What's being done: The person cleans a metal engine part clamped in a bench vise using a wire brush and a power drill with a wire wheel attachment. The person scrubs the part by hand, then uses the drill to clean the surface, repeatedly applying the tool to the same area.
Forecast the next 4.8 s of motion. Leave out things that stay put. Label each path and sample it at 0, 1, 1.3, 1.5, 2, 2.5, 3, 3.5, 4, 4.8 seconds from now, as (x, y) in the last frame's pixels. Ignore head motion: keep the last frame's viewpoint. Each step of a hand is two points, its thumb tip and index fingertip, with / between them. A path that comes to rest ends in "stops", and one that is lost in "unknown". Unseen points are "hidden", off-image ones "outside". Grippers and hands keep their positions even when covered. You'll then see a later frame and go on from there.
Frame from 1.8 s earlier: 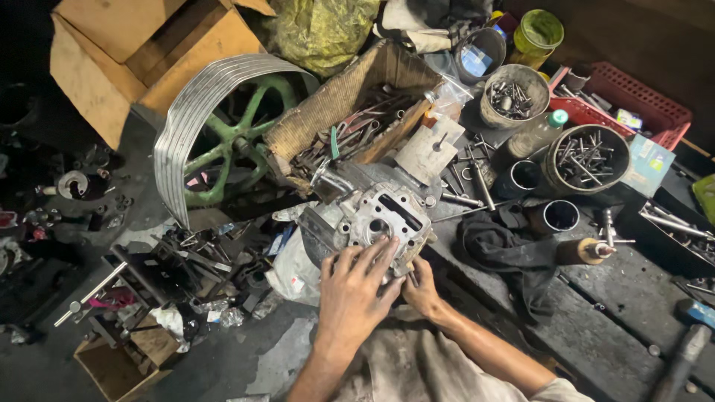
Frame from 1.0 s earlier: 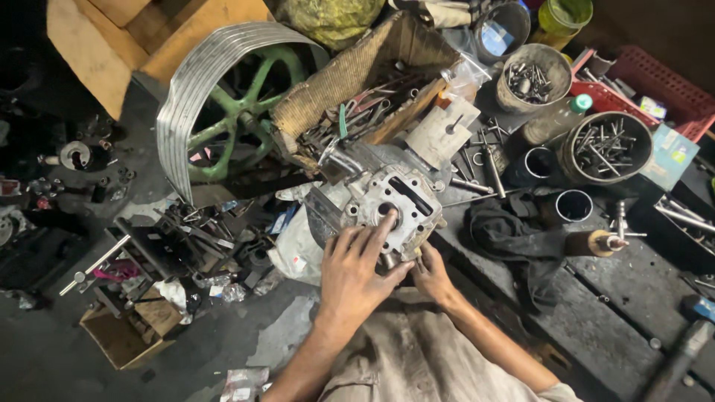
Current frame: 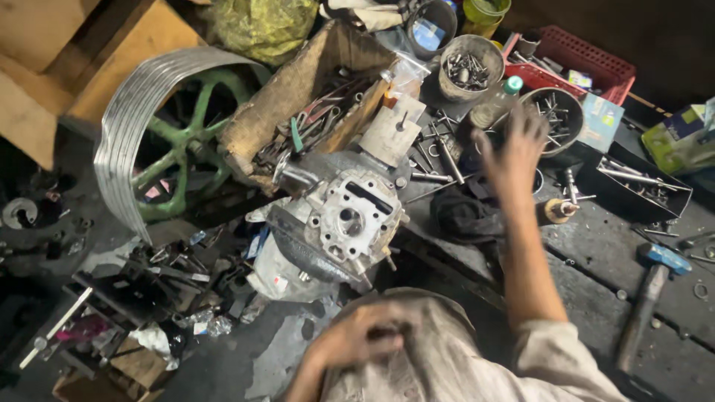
plastic oil bottle with green cap: (495, 104) (454, 161) (479, 152) (542, 93) (510, 75) (521, 90) stops
left hand: (398, 345)/(412, 324) (394, 245)/(398, 229) (396, 248)/(392, 232) (393, 248)/(389, 230) (400, 251)/(396, 238) (403, 254)/(391, 238) (399, 254)/(389, 240) (393, 245)/(391, 232) (399, 247)/(398, 231) (403, 255)/(403, 235)
right hand: (479, 138)/(513, 111) (429, 168)/(421, 195) (447, 155)/(445, 150) (504, 112)/(556, 75) (504, 81)/(530, 60) (431, 191)/(428, 167) (376, 247)/(367, 222) (403, 220)/(417, 197) (411, 197)/(442, 180) (417, 204)/(444, 182)

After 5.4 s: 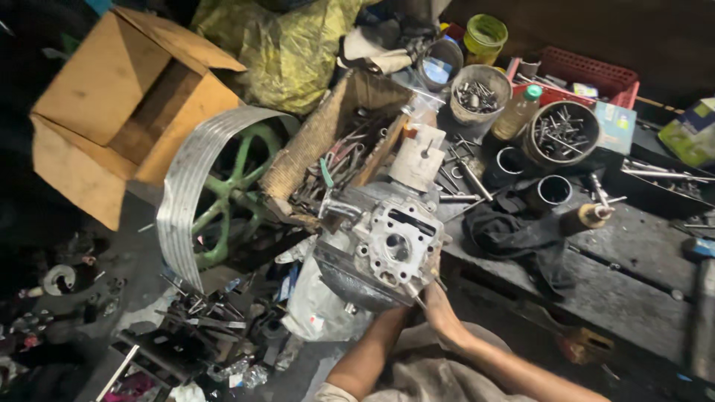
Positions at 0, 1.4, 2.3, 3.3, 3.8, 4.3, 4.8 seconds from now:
right hand: (426, 256)/(431, 232) (435, 232)/(454, 206) (431, 237)/(452, 208) (418, 247)/(449, 211) (434, 235)/(449, 214) (424, 252)/(433, 228) (428, 240)/(452, 211)

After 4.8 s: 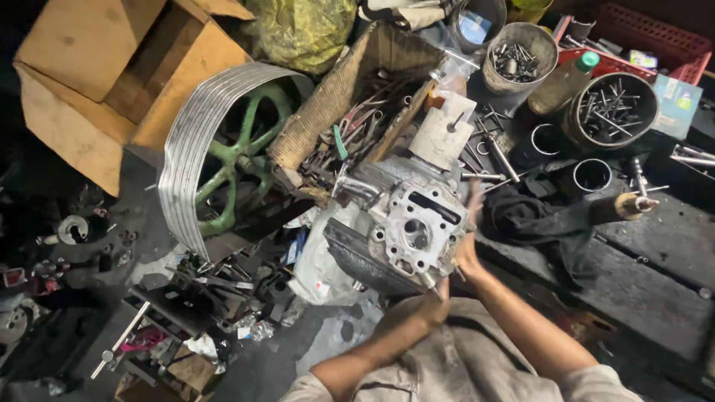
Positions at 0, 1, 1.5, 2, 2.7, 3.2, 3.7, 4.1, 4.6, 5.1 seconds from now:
right hand: (440, 228)/(468, 197) (437, 242)/(444, 215) (447, 220)/(470, 195) (438, 236)/(462, 206) (450, 212)/(470, 190) (435, 237)/(443, 208) (434, 231)/(440, 203) (427, 232)/(437, 202) (443, 213)/(476, 186) (481, 221)/(493, 203)

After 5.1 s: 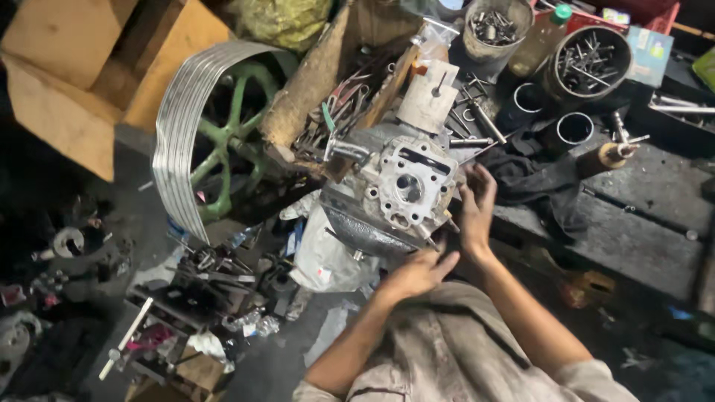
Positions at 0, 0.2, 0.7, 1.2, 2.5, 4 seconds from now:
left hand: (455, 256)/(447, 241) (468, 300)/(499, 287) outside outside (704, 281)/(703, 283) outside
right hand: (466, 179)/(478, 161) (467, 222)/(472, 205) (468, 247)/(461, 242) (582, 314)/(575, 311) outside outside

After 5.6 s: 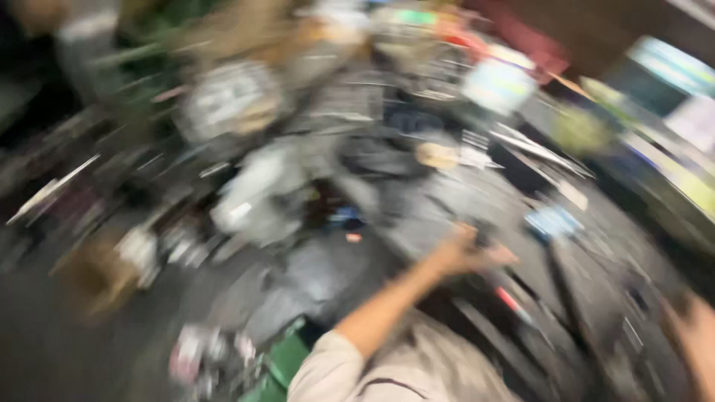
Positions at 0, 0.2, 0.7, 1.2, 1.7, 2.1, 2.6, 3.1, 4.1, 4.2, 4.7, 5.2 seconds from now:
grey corded power drill: (492, 279) (505, 277) (543, 272) (544, 261) (529, 259) (522, 262) (526, 263) (534, 260) (516, 247) (524, 249) (521, 258) (525, 252)
wire cup brush attachment: hidden (467, 235) (487, 220) (510, 214) (500, 218) (499, 215) (501, 213) (509, 215) (503, 200) (506, 207) (507, 210) (511, 213)
small metal chuck key: hidden hidden hidden (630, 250) (536, 233) (534, 232) hidden hidden hidden hidden hidden hidden
left hand: (502, 263)/(508, 258) (500, 258)/(498, 256) (518, 248)/(509, 233) (519, 238)/(522, 223) (515, 242)/(504, 215) (509, 240)/(496, 214) (509, 240)/(500, 221) (522, 233)/(516, 216) (502, 217)/(510, 202) (506, 221)/(512, 204) (502, 226)/(510, 215) (526, 246)/(500, 202)

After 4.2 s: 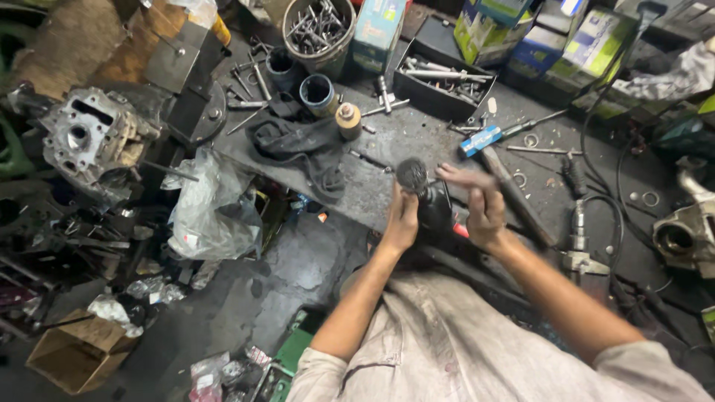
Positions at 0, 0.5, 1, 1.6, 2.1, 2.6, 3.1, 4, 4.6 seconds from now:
grey corded power drill: (436, 212) (438, 219) (437, 215) (439, 211) (440, 227) (367, 283) (261, 229) (231, 199) (242, 199)
wire cup brush attachment: (411, 174) (416, 176) (416, 179) (444, 77) hidden hidden hidden hidden hidden
left hand: (411, 191)/(415, 170) (413, 194)/(419, 179) (437, 208)/(403, 172) (444, 211)/(407, 166) (446, 221)/(411, 195) (363, 281)/(320, 272) (219, 214)/(213, 199) (169, 178)/(172, 172) (210, 170)/(215, 176)
right hand: (453, 188)/(447, 180) (442, 192)/(436, 188) (468, 175)/(479, 141) (449, 88)/(482, 46) (452, 219)/(449, 206) (385, 301)/(380, 281) (296, 252)/(283, 227) (271, 218)/(263, 198) (269, 216)/(260, 195)

